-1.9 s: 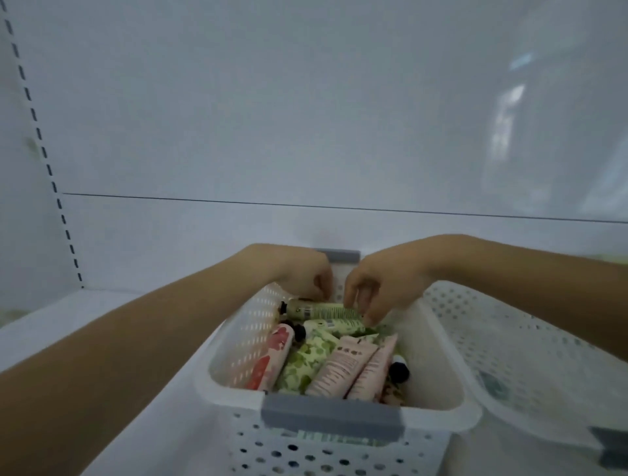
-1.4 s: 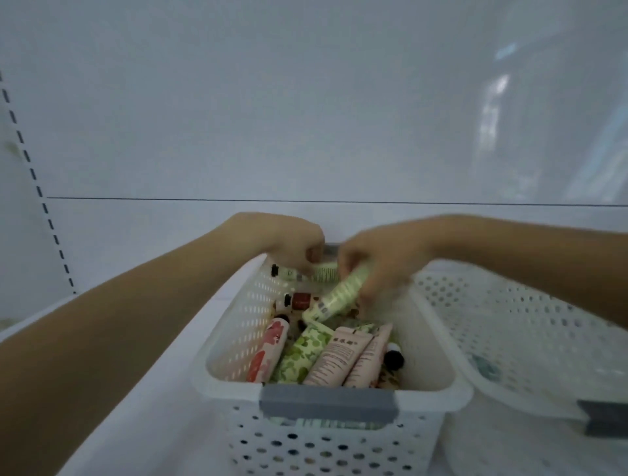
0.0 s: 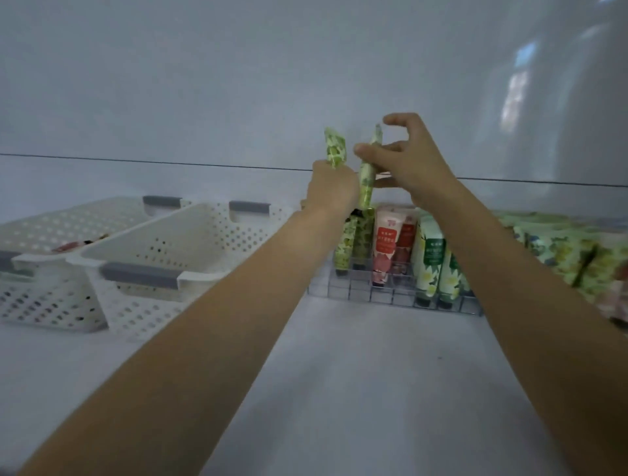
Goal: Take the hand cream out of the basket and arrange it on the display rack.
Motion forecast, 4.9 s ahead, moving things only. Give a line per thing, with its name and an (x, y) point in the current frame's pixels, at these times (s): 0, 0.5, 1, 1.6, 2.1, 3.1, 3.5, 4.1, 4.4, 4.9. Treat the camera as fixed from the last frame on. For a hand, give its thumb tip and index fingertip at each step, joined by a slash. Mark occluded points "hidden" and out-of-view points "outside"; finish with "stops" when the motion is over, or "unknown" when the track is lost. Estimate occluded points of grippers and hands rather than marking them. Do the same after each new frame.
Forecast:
green leaf-print hand cream tube: (337, 162) (318, 213) (320, 214) (328, 223) (347, 231) (346, 244) stops
green leaf-print hand cream tube: (369, 172) (368, 201) (368, 217) (364, 242) stops
cream strawberry-print hand cream tube: (167, 245) (167, 245) (167, 245) (167, 245) (167, 245) (167, 245) (167, 245) (177, 251) (174, 250) (166, 231)
pink hand cream tube: (110, 263) (110, 263) (110, 263) (110, 263) (110, 263) (110, 263) (110, 263) (110, 263) (109, 267) (87, 226)
left hand: (339, 166)/(336, 165) (319, 212)/(325, 210) (320, 214)/(326, 213) (325, 219)/(335, 219) (342, 259)/(328, 241) (261, 139)/(252, 120) (128, 208)/(141, 205) (150, 240)/(167, 243) (152, 242)/(170, 237) (143, 223)/(150, 226)
right hand: (354, 144)/(378, 127) (348, 174)/(374, 169) (348, 184)/(369, 186) (340, 174)/(340, 163) (351, 200)/(346, 193) (334, 182)/(329, 183) (163, 196)/(166, 199) (130, 245)/(126, 241) (98, 250)/(121, 256) (105, 202)/(106, 201)

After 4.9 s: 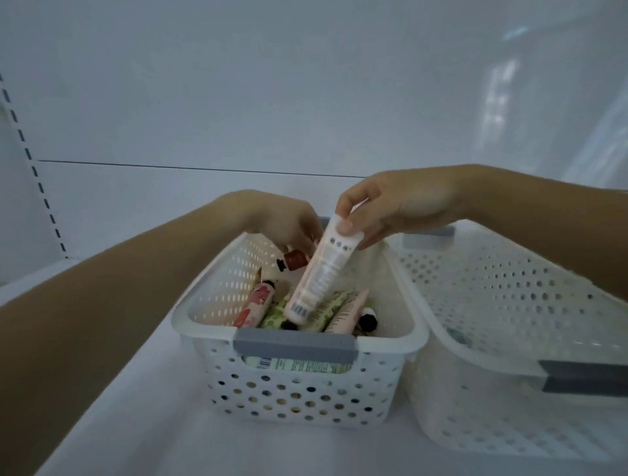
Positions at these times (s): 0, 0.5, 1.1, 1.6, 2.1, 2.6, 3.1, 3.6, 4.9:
cream strawberry-print hand cream tube: (306, 256) (412, 142) outside (623, 239) (615, 272) outside (624, 213) (538, 250) hidden
pink hand cream tube: (322, 272) (517, 171) outside outside outside outside stops
left hand: (313, 252)/(317, 256) (407, 145)/(407, 153) outside/(627, 175) outside/(599, 230) (620, 259)/(586, 229) outside/(621, 229) (589, 314)/(529, 286) (593, 320)/(530, 283) (289, 249)/(301, 246)
right hand: (343, 237)/(340, 235) (502, 123)/(500, 125) outside outside outside outside outside (548, 215)/(530, 213) (342, 268)/(334, 266)

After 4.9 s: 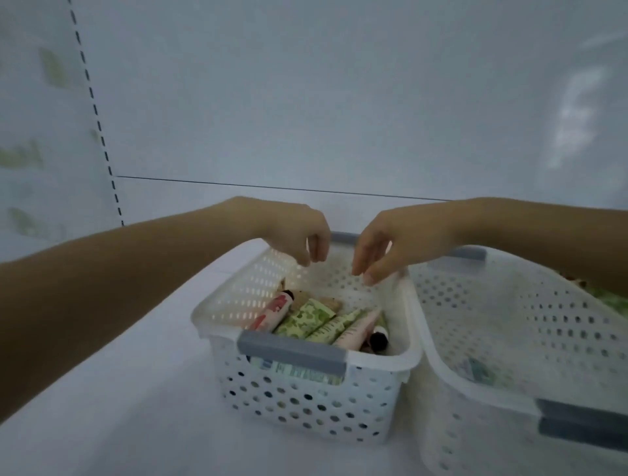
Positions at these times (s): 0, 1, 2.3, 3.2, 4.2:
cream strawberry-print hand cream tube: (324, 304) (311, 254) outside outside outside
green leaf-print hand cream tube: (334, 328) (334, 312) outside outside outside
left hand: (310, 262)/(323, 260) (331, 246)/(338, 233) outside (607, 230)/(602, 220) (571, 271)/(561, 253)
right hand: (355, 283)/(347, 281) (367, 298)/(342, 280) outside outside outside

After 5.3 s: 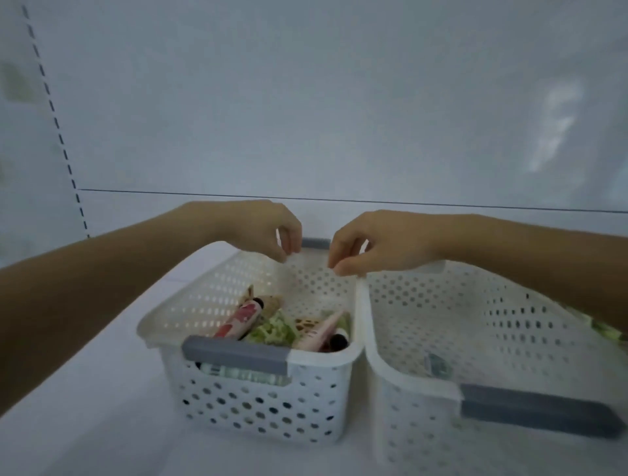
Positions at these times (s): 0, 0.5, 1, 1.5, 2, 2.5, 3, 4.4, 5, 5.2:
cream strawberry-print hand cream tube: (268, 305) (267, 303) (266, 301) (291, 198) (360, 170) (490, 184) outside (577, 280) (561, 295) (561, 295)
pink hand cream tube: (319, 334) (312, 315) (305, 298) (337, 201) (423, 195) outside outside outside stops

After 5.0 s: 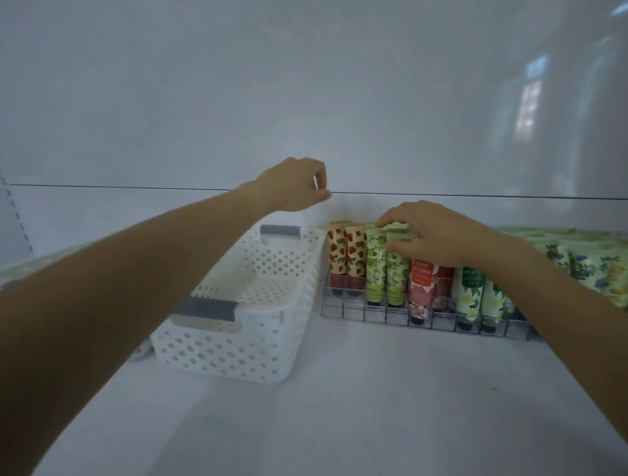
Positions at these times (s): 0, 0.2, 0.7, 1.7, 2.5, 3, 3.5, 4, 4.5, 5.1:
cream strawberry-print hand cream tube: (142, 293) (142, 293) (142, 293) (155, 304) (145, 220) (137, 191) (211, 151) (331, 189) (340, 244) (339, 250)
green leaf-print hand cream tube: (183, 287) (183, 287) (183, 287) (179, 286) (183, 289) (174, 224) (257, 161) (388, 235) (378, 268) (374, 275)
left hand: (332, 189)/(323, 190) (261, 188)/(253, 189) (158, 222)/(158, 220) (186, 291)/(193, 292) (174, 207)/(176, 197) (156, 171)/(158, 169) (217, 121)/(220, 115) (332, 156)/(341, 138) (342, 215)/(341, 205) (341, 227)/(337, 213)
right hand: (379, 242)/(368, 223) (331, 229)/(319, 216) (157, 232)/(164, 229) (178, 281)/(192, 278) (168, 282)/(180, 269) (162, 233)/(180, 226) (240, 157)/(261, 156) (372, 239)/(385, 218) (364, 271)/(378, 232) (381, 316)/(370, 274)

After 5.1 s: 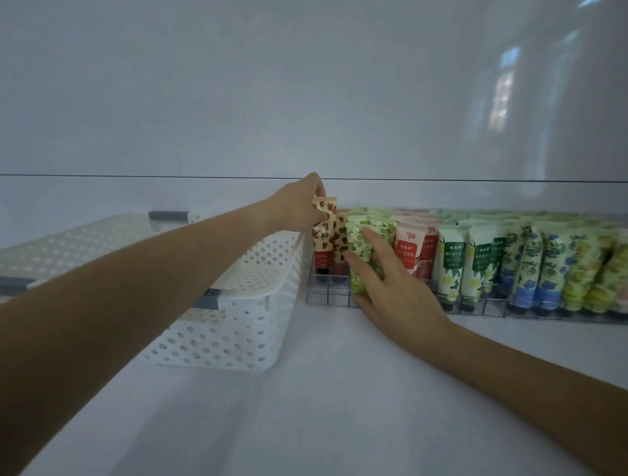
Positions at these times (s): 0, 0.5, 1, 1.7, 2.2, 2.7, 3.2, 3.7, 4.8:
pink hand cream tube: (112, 288) (112, 288) (112, 288) (112, 288) (109, 293) (127, 225) (148, 172) (266, 160) (303, 204)
cream strawberry-print hand cream tube: (134, 294) (134, 294) (134, 294) (134, 294) (141, 279) (148, 265) (202, 174) (335, 184) (339, 251)
left hand: (326, 214)/(322, 199) (325, 204)/(319, 193) (193, 157)/(191, 157) (134, 267)/(159, 263) (155, 269)/(157, 263) (139, 206)/(154, 209) (145, 163)/(158, 169) (277, 153)/(287, 150) (311, 204)/(309, 196)
right hand: (367, 301)/(355, 260) (369, 262)/(362, 239) (212, 191)/(207, 178) (124, 266)/(135, 264) unknown

